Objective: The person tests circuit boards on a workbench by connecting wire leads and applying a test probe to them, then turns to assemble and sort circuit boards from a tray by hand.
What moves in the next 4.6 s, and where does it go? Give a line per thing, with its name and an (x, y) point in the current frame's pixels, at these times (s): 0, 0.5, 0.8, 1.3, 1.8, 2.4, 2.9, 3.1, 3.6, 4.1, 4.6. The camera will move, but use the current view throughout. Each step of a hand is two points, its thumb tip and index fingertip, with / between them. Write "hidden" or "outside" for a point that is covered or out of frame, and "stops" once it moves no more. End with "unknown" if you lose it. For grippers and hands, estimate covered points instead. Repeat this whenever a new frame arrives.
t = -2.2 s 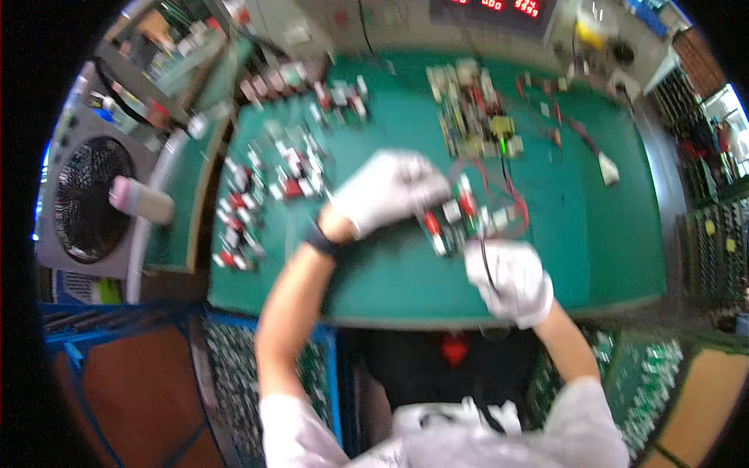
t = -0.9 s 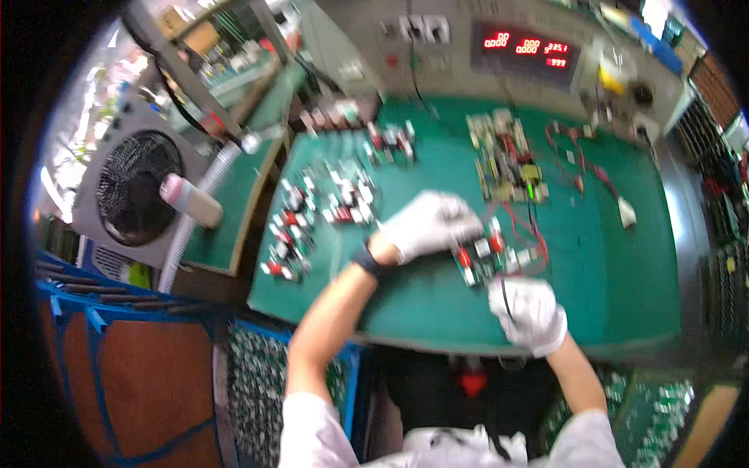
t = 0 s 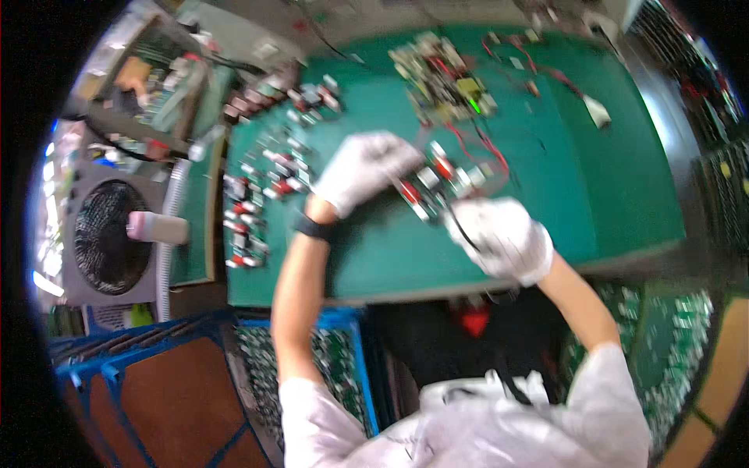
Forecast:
green circuit board with red capacitors: (428, 181) (430, 185) (429, 186) (430, 201) (430, 201) (439, 189) (432, 206) (433, 199) (431, 192) (425, 193) (337, 147)
grey test probe with black cable: (463, 232) (468, 233) (465, 232) (587, 148) (593, 161) stops
red probe clip lead: (431, 130) (438, 129) (435, 130) (546, 150) (538, 159) (550, 157) stops
red wire lead with white connector: (480, 173) (480, 173) (480, 173) (480, 173) (480, 173) (465, 176) (503, 174) (480, 198) stops
left hand: (412, 160)/(410, 160) (423, 164)/(415, 162) (422, 166)/(414, 163) (548, 150)/(531, 143) (545, 226)/(532, 215) (458, 188)/(452, 182) (449, 195)/(441, 163) (427, 195)/(418, 160) (439, 159)/(406, 153) (432, 175)/(412, 149) (346, 136)/(329, 116)
right hand: (462, 239)/(452, 224) (468, 239)/(459, 230) (464, 239)/(455, 227) (599, 126)/(576, 119) (607, 143)/(616, 151) (472, 185)/(465, 172) (518, 179)/(506, 146) (518, 215)/(518, 186) (500, 238)/(496, 222) stops

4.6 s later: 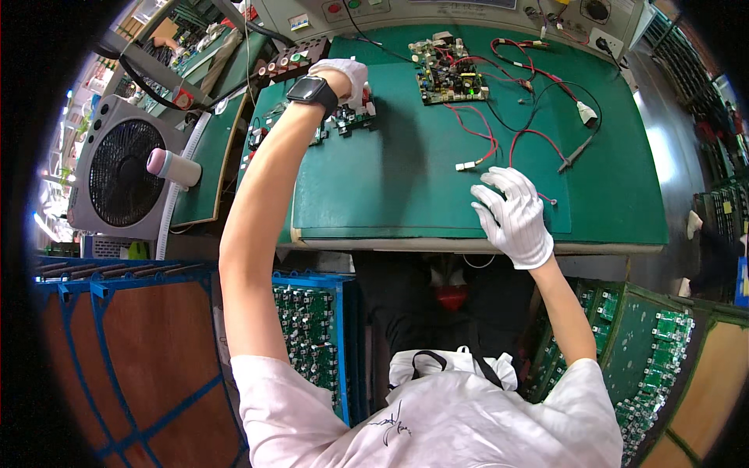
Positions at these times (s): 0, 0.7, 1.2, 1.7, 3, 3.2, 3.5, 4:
green circuit board with red capacitors: hidden hidden hidden (587, 433) (418, 158) (424, 149) stops
red wire lead with white connector: (466, 166) (466, 166) (466, 166) (466, 166) (466, 166) (466, 166) (464, 168) (465, 138)
left hand: (360, 106)/(348, 88) (411, 82)/(393, 83) (443, 116)/(424, 118) (438, 116)/(424, 119) (403, 129)/(411, 132) (410, 120)/(414, 122) (404, 123)/(401, 122) (434, 164)/(433, 150)
right hand: (481, 204)/(479, 189) (474, 230)/(479, 222) (616, 391)/(622, 387) (590, 437)/(602, 432) (496, 195)/(494, 181) (497, 177)/(497, 158) (476, 169)/(475, 156) (479, 141)/(478, 135)

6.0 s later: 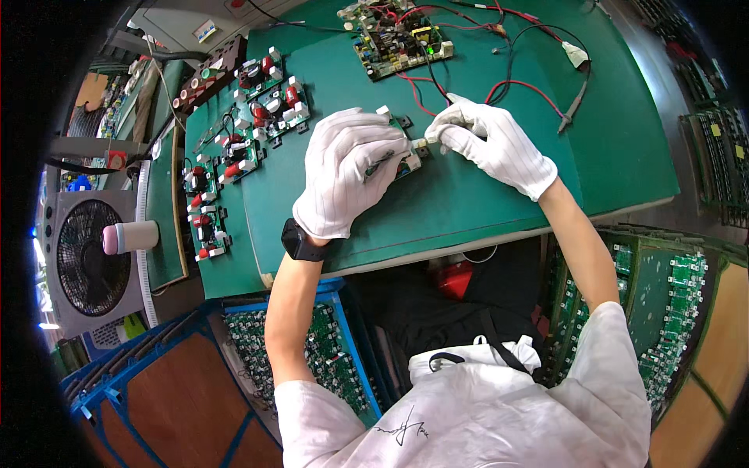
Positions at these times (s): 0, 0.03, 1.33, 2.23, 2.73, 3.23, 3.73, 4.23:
grey test probe with black cable: (573, 106) (573, 106) (573, 106) (573, 106) (585, 115) (641, 114) (490, 42) (432, 57)
red probe clip lead: (521, 84) (521, 84) (521, 84) (521, 84) (509, 103) (565, 136) (352, 70) (359, 69)
left hand: (394, 152)/(403, 143) (394, 152)/(403, 143) (400, 151)/(407, 142) (360, 155)/(356, 138) (542, 166)/(518, 156) (552, 201)/(535, 131) (314, 91)/(289, 76) (353, 112)/(353, 115)
right hand: (443, 135)/(435, 132) (444, 134)/(434, 133) (437, 141)/(433, 133) (563, 85)/(588, 106) (580, 81)/(577, 98) (635, 57)/(615, 61) (503, 27)/(492, 14) (459, 48)/(439, 43)

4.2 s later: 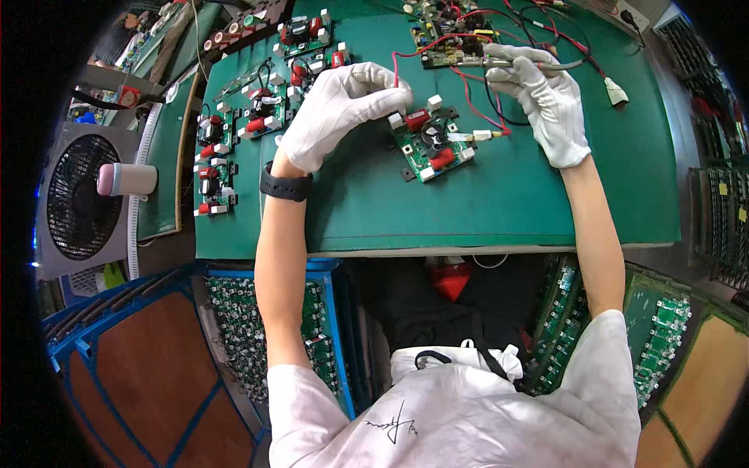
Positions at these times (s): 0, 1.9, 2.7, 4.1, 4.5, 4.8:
grey test probe with black cable: (513, 63) (483, 93) (504, 90) (530, 87) (517, 185) (455, 209)
red probe clip lead: (415, 53) (407, 73) (407, 67) (423, 79) (444, 112) (431, 100)
left hand: (405, 92)/(400, 96) (408, 158)/(403, 150) (400, 149)/(395, 137) (408, 151)/(403, 141) (410, 148)/(402, 134) (417, 146)/(407, 126)
right hand: (522, 60)/(501, 49) (480, 97)/(473, 93) (496, 73)/(482, 82) (507, 76)/(498, 80) (529, 166)/(527, 156) (436, 205)/(441, 189)

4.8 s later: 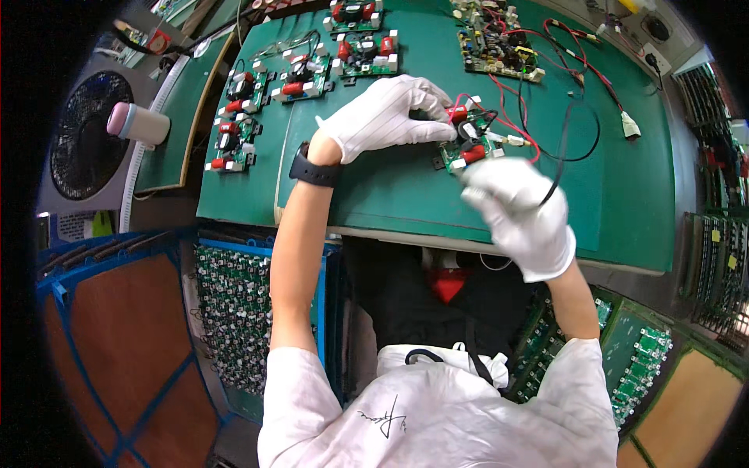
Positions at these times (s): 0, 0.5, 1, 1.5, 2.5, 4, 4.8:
grey test probe with black cable: (497, 193) (491, 121) (483, 127) stops
right hand: (466, 194)/(475, 179) (461, 149)/(470, 141) (460, 153)/(475, 145) (459, 150)/(473, 142) (460, 148)/(472, 140) (458, 153)/(474, 142) (456, 155)/(471, 141)

